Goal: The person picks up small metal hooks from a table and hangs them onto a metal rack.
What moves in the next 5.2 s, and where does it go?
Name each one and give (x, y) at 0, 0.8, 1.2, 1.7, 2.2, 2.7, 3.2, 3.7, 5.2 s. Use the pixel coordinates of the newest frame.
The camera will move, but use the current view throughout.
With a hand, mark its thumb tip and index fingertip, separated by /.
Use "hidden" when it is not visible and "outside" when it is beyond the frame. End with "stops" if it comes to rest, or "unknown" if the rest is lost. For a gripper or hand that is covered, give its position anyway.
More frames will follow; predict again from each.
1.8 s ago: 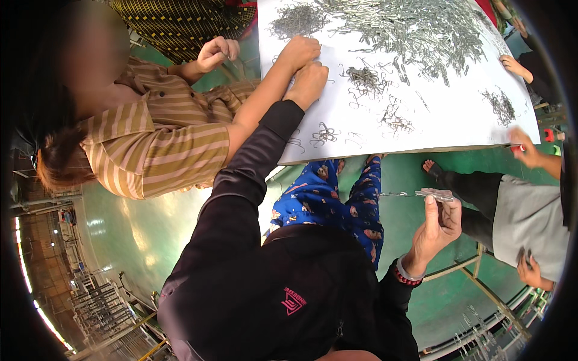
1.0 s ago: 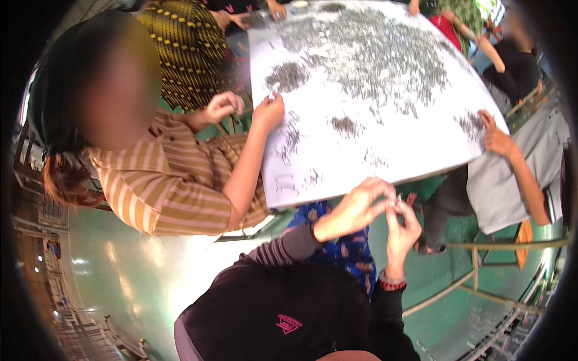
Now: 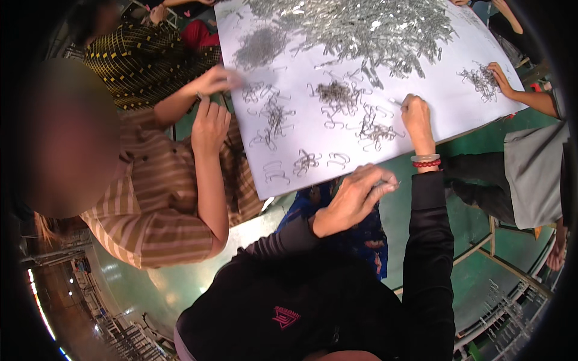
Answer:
chain of metal hooks and clips: (395, 184) (410, 176) (405, 175) (397, 164) (393, 164) (395, 178) (384, 171) (404, 154) (392, 171)
left hand: (392, 186)/(392, 180) (391, 189)/(392, 179) (331, 116)/(327, 117) (381, 137)/(380, 133) (389, 161)/(387, 156) (389, 181)/(386, 176) (383, 176)/(381, 171) (387, 170)/(384, 164) (310, 74)/(310, 73)
right hand: (408, 105)/(408, 102) (414, 179)/(420, 169) (402, 184)/(408, 179) (399, 168)/(402, 163) (388, 176)/(393, 168) (381, 80)/(383, 78) (399, 98)/(397, 91) (406, 154)/(412, 140) (391, 173)/(395, 166)

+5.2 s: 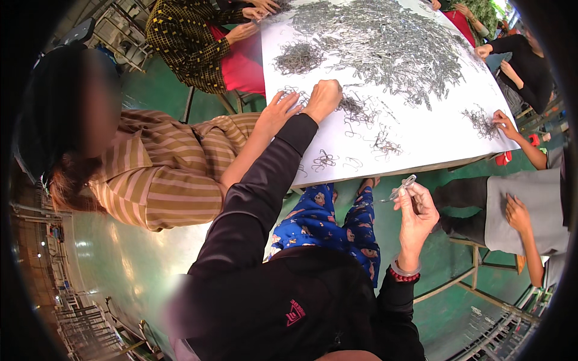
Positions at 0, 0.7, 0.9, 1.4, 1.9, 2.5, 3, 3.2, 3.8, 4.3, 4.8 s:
chain of metal hooks and clips: (402, 188) (394, 185) (394, 183) (397, 189) (401, 200) (420, 188) (407, 183) (407, 188) (405, 186) (410, 174) (414, 178)
left hand: (337, 94)/(337, 93) (393, 184)/(395, 181) (395, 183)/(395, 180) (392, 188)/(393, 188) (397, 196)/(398, 196) (406, 199)/(406, 194) (388, 201)/(389, 194) (378, 157)/(379, 147) (364, 101)/(362, 100) (376, 111)/(372, 111) (422, 172)/(420, 164)
right hand: (401, 189)/(406, 183) (389, 192)/(394, 185) (388, 192)/(392, 185) (420, 126)/(416, 122) (414, 116)/(414, 117) (422, 186)/(428, 179) (404, 186)/(409, 183) (401, 192)/(408, 189) (396, 192)/(402, 188) (401, 184)/(406, 178) (412, 178)/(419, 170)

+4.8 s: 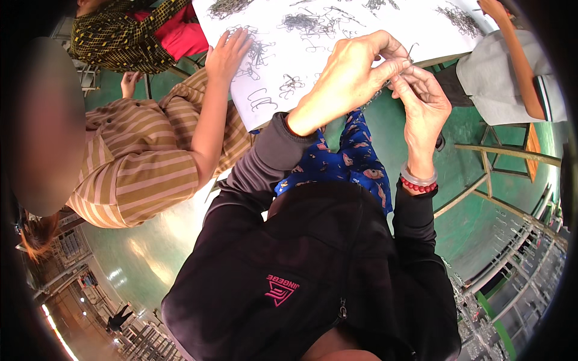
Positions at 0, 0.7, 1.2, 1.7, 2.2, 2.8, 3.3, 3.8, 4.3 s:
chain of metal hooks and clips: (397, 76) (409, 85) (399, 86) (409, 72) (391, 74) (395, 64) (402, 73) (435, 81) (523, 195)
left hand: (405, 65)/(399, 57) (400, 88)/(397, 81) (397, 95)/(394, 88) (395, 92)/(391, 85) (361, 64)/(360, 47) (323, 5)/(321, 1) (405, 40)/(403, 43) (442, 60)/(439, 58) (558, 186)/(561, 176)
right hand: (394, 76)/(401, 66) (414, 75)/(409, 69) (372, 30)/(372, 29) (411, 76)/(414, 59) (391, 82)/(394, 71) (396, 73)/(400, 61) (402, 79)/(413, 66) (428, 93)/(444, 83) (532, 173)/(551, 184)

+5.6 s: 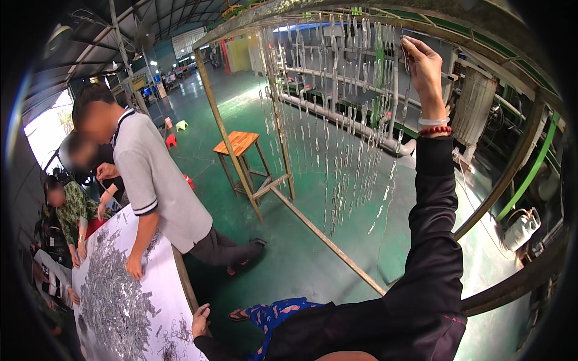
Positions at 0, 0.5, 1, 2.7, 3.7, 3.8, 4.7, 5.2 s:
chain of metal hooks and clips: (397, 149) (397, 104) hidden hidden hidden hidden hidden hidden
small wire hook: hidden hidden hidden hidden hidden hidden (167, 353) (170, 334)
flat slotted metal clip: hidden hidden hidden hidden hidden hidden (156, 307) (180, 331)
left hand: (208, 309)/(208, 305) (209, 311)/(208, 306) (209, 310)/(210, 306) (169, 339)/(168, 337) (177, 348)/(177, 350) (177, 349)/(177, 350) (167, 354)/(166, 353) (172, 336)/(172, 335)
right hand: (405, 41)/(403, 36) (402, 6)/(399, 5) unknown

